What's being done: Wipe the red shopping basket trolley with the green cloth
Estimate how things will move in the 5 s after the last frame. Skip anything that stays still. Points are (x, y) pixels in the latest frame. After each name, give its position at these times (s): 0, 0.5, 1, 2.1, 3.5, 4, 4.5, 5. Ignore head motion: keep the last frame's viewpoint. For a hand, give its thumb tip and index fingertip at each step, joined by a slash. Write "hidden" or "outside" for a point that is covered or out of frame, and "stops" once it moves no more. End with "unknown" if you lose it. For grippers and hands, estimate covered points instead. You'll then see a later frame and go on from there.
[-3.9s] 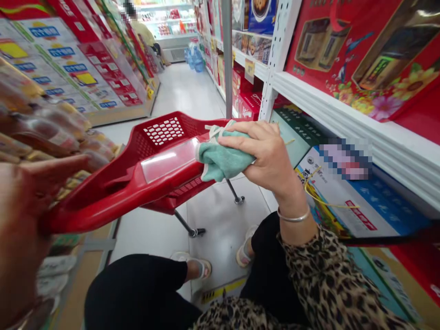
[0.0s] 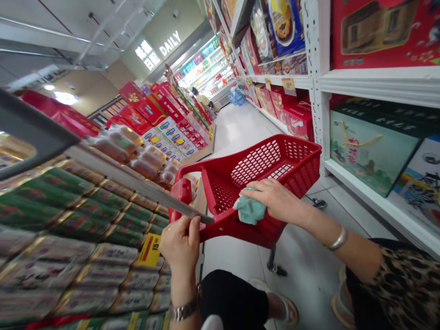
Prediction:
green cloth: (250, 207) (239, 209) (227, 216) (299, 161) (230, 213) (227, 220) (250, 204) (281, 174)
right hand: (264, 199)/(241, 196) (253, 199)/(231, 192) (237, 207)/(222, 208) (313, 161)/(294, 156) (240, 212)/(226, 211) (234, 222)/(223, 221) (257, 204)/(246, 204) (291, 179)/(274, 175)

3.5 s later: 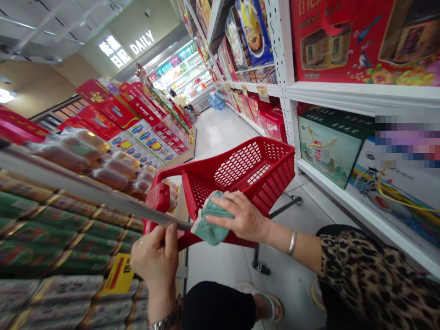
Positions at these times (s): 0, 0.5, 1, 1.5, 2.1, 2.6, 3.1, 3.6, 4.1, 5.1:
red shopping basket trolley: (227, 183) (227, 182) (221, 186) (223, 194) (223, 196) (223, 195) (223, 193) (222, 194) (225, 186) (223, 196)
green cloth: (212, 220) (209, 228) (231, 208) (260, 176) (246, 190) (276, 161) (288, 152) (267, 170) (230, 207) (253, 192)
right hand: (221, 218)/(206, 218) (216, 230)/(204, 230) (239, 208)/(227, 209) (269, 181)/(254, 178) (256, 189)/(241, 187) (287, 163)/(273, 157) (296, 157)/(286, 147) (275, 174)/(264, 167) (239, 209)/(227, 205) (262, 193)/(251, 194)

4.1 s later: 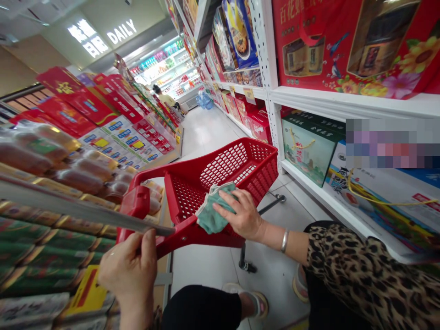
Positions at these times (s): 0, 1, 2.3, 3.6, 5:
red shopping basket trolley: (210, 188) (208, 198) (205, 197) (202, 197) (201, 197)
green cloth: (215, 209) (238, 193) (262, 170) (236, 212) (243, 170)
left hand: (148, 230)/(146, 251) (147, 231)/(147, 248) (148, 229)/(142, 256) (146, 225)/(138, 252) (145, 226)/(135, 256)
right hand: (224, 210)/(212, 207) (247, 194)/(236, 194) (266, 175)/(259, 169) (237, 213)/(236, 215) (249, 171)/(239, 166)

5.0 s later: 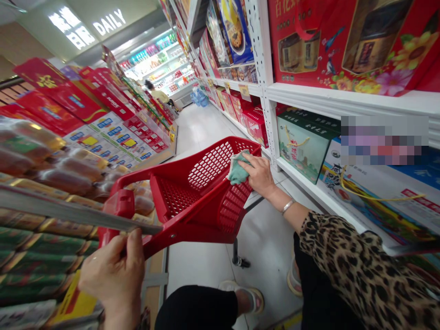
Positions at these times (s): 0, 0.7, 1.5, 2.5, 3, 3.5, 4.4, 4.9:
red shopping basket trolley: (195, 197) (199, 184) (195, 197) (197, 202) (197, 204) (208, 212) (214, 218) (211, 226)
green cloth: (239, 169) (190, 213) (218, 189) (239, 172) (247, 181) (247, 187) (238, 190) (222, 194)
right hand: (245, 170)/(234, 165) (198, 210)/(183, 208) (227, 186)/(212, 184) (247, 171)/(236, 169) (259, 177)/(244, 175) (260, 186)/(243, 179) (254, 192)/(237, 181) (239, 194)/(218, 185)

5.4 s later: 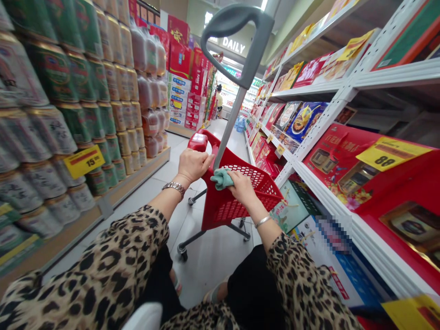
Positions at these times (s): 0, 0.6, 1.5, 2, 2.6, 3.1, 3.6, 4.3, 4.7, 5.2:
red shopping basket trolley: (230, 191) (226, 191) (218, 186) (222, 187) (226, 188) (227, 194) (229, 198) (228, 200) (225, 196) (224, 194)
green cloth: (222, 179) (248, 194) (240, 195) (233, 191) (206, 173) (221, 185) (233, 197) (246, 203) (253, 206) (249, 204)
left hand: (213, 155)/(205, 166) (204, 152)/(194, 163) (183, 147)/(179, 155) unknown
right hand: (228, 185)/(225, 173) (255, 197)/(248, 190) (250, 198)/(246, 193) (241, 197)/(239, 188) (212, 181)/(211, 169) (228, 190)/(224, 181) (243, 202)/(236, 191) (256, 211)/(248, 198) (264, 213)/(255, 201) (259, 212)/(253, 200)

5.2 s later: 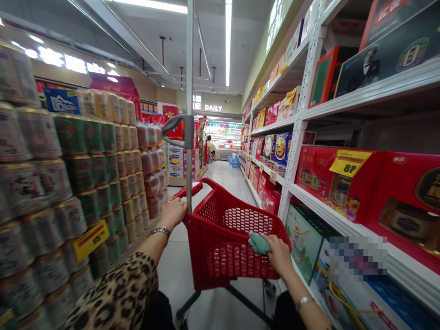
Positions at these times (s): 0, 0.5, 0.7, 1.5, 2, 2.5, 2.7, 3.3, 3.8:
green cloth: (258, 243) (254, 244) (252, 244) (225, 232) (241, 239) (255, 243) (254, 246) (247, 249) (234, 246)
left hand: (184, 203)/(184, 210) (181, 201)/(182, 206) (180, 201)/(181, 206) (184, 202)/(186, 207) (185, 202)/(186, 207) (185, 202)/(187, 207) (184, 202)/(186, 207) (178, 201)/(181, 203) (174, 202)/(177, 205)
right hand: (271, 250)/(261, 237) (268, 251)/(258, 239) (264, 251)/(256, 239) (233, 237)/(227, 226) (253, 243)/(244, 232) (267, 250)/(257, 238) (267, 252)/(257, 240) (260, 255)/(251, 243) (246, 252)/(238, 240)

